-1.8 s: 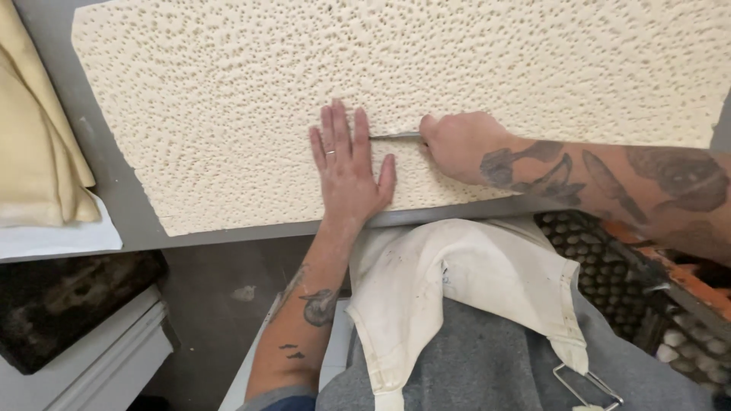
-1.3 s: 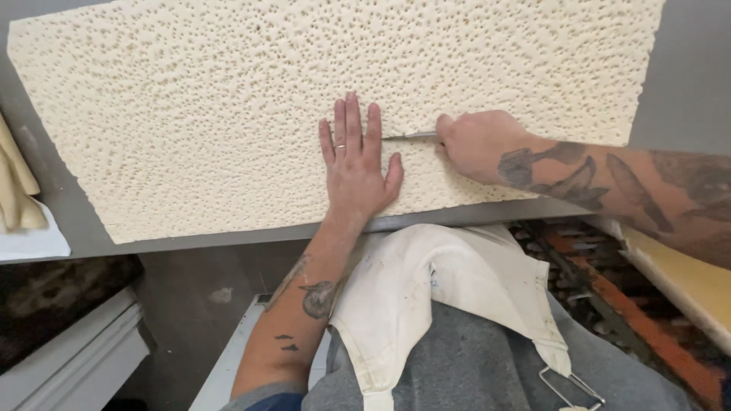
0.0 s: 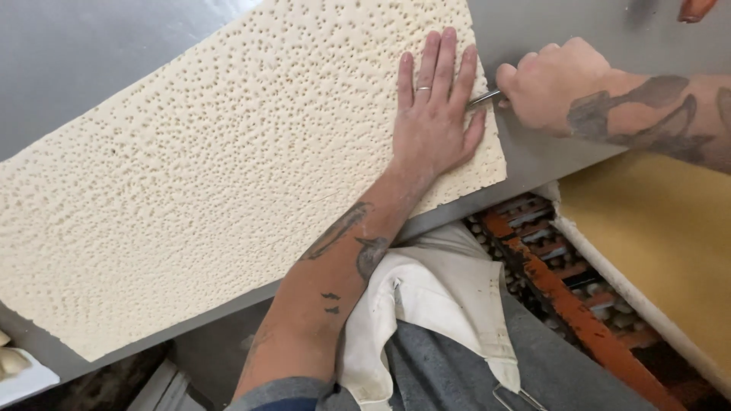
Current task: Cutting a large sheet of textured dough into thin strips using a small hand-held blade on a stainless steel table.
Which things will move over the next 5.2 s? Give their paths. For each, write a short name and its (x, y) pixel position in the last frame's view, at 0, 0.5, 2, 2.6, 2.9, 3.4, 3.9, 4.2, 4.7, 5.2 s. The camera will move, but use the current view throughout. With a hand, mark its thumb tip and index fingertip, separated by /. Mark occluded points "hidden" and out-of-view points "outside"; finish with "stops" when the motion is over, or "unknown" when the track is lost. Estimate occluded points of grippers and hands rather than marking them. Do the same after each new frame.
small metal knife with dark handle: (489, 96) (567, 46) (86, 274) (155, 244) (195, 225) (261, 193) (314, 170) (359, 146) (416, 115) (470, 84)
left hand: (485, 107)/(472, 45) (432, 205)/(443, 180) (17, 317)/(3, 306) (112, 276)/(48, 264) (144, 264)/(79, 254) (200, 235)/(154, 220) (292, 191)/(258, 167) (303, 180)/(277, 154) (405, 134)/(383, 90) (469, 91)/(459, 32)
right hand: (515, 92)/(526, 90) (570, 67)/(603, 67) (99, 284)/(116, 265) (171, 253)/(184, 236) (213, 239)/(227, 220) (282, 203)/(296, 183) (328, 177)/(339, 157) (386, 157)/(401, 141) (429, 113)/(454, 110) (500, 72)/(507, 74)

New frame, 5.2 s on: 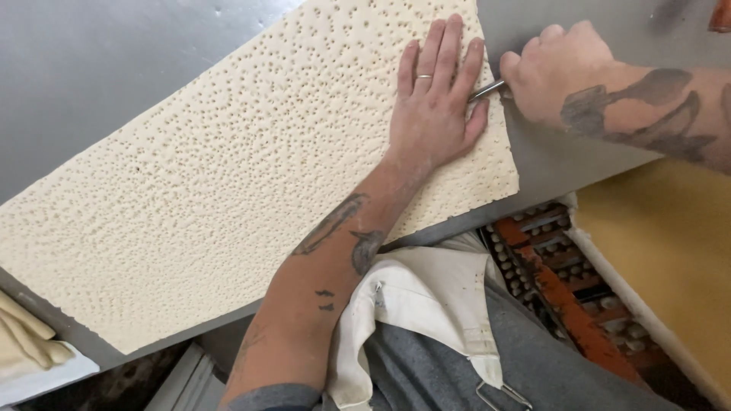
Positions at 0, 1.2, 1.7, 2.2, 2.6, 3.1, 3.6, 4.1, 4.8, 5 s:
small metal knife with dark handle: (490, 88) (116, 263) (78, 276) (94, 271) (127, 256) (180, 230) (217, 208) (280, 178) (351, 141) (384, 126)
left hand: (489, 99)/(479, 38) (122, 324)/(116, 315) (46, 321)/(28, 316) (83, 282)/(41, 269) (111, 271)/(58, 259) (141, 258)/(87, 243) (201, 233)/(147, 212) (248, 208)/(188, 189) (338, 160)/(291, 127) (341, 156)/(300, 122)
right hand: (522, 76)/(529, 76) (130, 274)/(148, 255) (85, 282)/(102, 267) (102, 278)/(120, 267) (139, 261)/(152, 250) (197, 242)/(210, 224) (238, 215)/(250, 196) (302, 186)/(315, 167) (379, 144)/(389, 132) (417, 122)/(427, 120)

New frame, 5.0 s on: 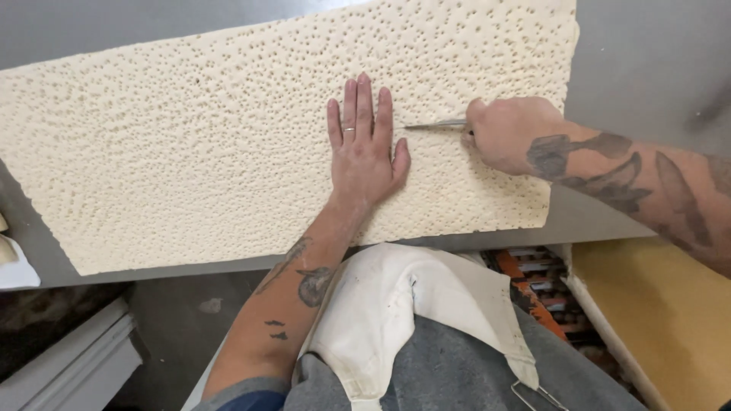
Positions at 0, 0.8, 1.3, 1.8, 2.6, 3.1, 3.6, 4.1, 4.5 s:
small metal knife with dark handle: (451, 124) (547, 110) (662, 100) (382, 122) (54, 151) (67, 151) (122, 150) (187, 141) (212, 142)
left hand: (405, 138)/(385, 89) (537, 122)/(537, 60) (533, 144)/(549, 91) (251, 207)/(251, 195) (43, 218)/(31, 207) (22, 174)/outside (105, 164)/(50, 132) (135, 163)/(78, 126) (196, 158)/(147, 118)
right hand: (487, 130)/(491, 133) (587, 112)/(584, 117) (661, 116)/(699, 109) (387, 147)/(400, 150) (68, 167)/(88, 150) (73, 162)/(98, 151) (136, 158)/(153, 152) (207, 156)/(223, 145) (221, 149)/(241, 139)

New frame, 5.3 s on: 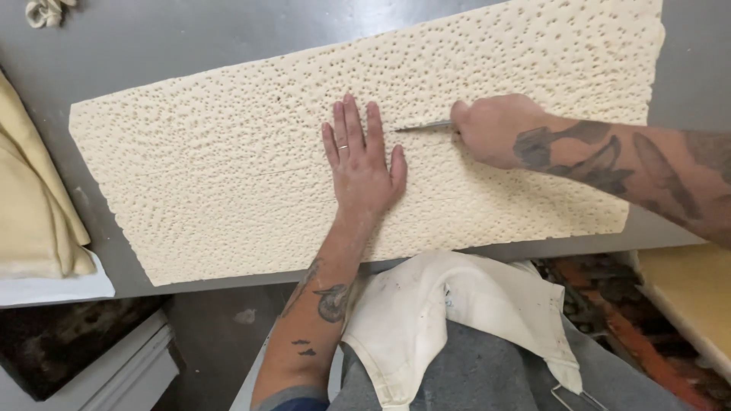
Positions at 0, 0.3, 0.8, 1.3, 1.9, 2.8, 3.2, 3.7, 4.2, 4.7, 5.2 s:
small metal knife with dark handle: (439, 126) (473, 120) (586, 97) (636, 85) (726, 75) (141, 162) (128, 159) (152, 157) (196, 152) (273, 137) (331, 128)
left hand: (403, 147)/(374, 102) (461, 136)/(443, 86) (529, 116)/(534, 63) (628, 95)/(638, 27) (574, 167)/(588, 153) (127, 235)/(122, 225) (85, 195)/(68, 181) (121, 172)/(102, 146) (179, 164)/(135, 131) (203, 162)/(163, 131) (317, 146)/(285, 107)
right hand: (460, 135)/(471, 128) (497, 130)/(505, 123) (639, 104)/(630, 106) (664, 85)/(681, 90) (722, 98)/outside (150, 173)/(177, 163) (135, 169)/(158, 157) (161, 167)/(184, 163) (201, 164)/(228, 149) (302, 151)/(308, 130) (358, 141)/(359, 140)

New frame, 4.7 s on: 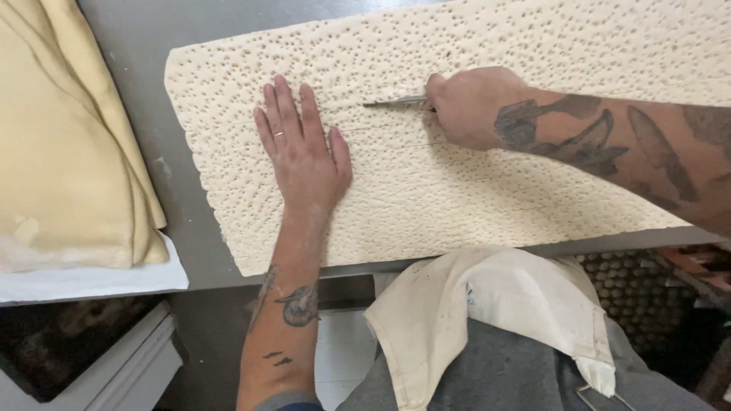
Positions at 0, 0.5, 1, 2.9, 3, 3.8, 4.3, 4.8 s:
small metal knife with dark handle: (410, 99) (481, 91) (586, 75) outside outside outside outside outside
left hand: (334, 126)/(303, 84) (476, 111)/(460, 59) (558, 97)/(557, 36) outside outside (477, 228)/(477, 216) (506, 227)/(509, 213) (453, 235)/(452, 224)
right hand: (449, 117)/(453, 93) (518, 107)/(506, 107) (608, 95)/(615, 83) outside outside outside outside (727, 74)/(719, 93)

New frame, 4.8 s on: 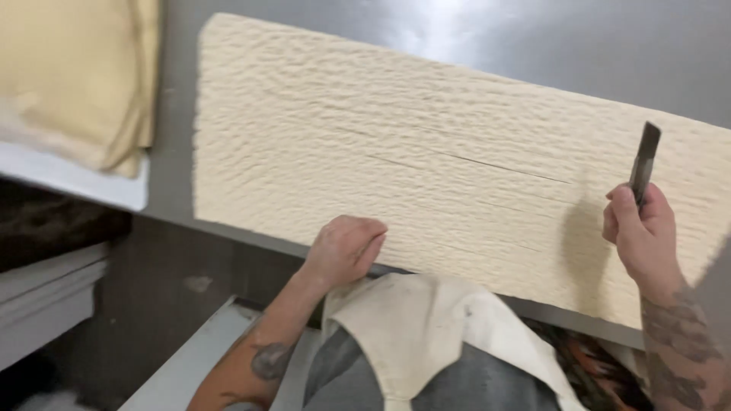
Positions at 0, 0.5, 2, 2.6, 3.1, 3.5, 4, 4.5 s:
small metal knife with dark handle: (642, 174) (285, 75) (290, 77) (366, 99) (415, 111) (475, 122) (541, 133) (585, 148)
left hand: (381, 237)/(384, 229) (205, 135)/(206, 147) (258, 80)/(252, 41) (326, 95)/(300, 38) (399, 118)/(383, 63) (456, 129)/(442, 75) (503, 137)/(504, 81) (567, 153)/(577, 98)
right hand: (623, 186)/(617, 200) (288, 101)/(308, 97) (299, 87)/(319, 96) (383, 116)/(395, 103) (438, 123)/(447, 124) (502, 135)/(508, 135) (555, 148)/(569, 147) (610, 161)/(613, 160)

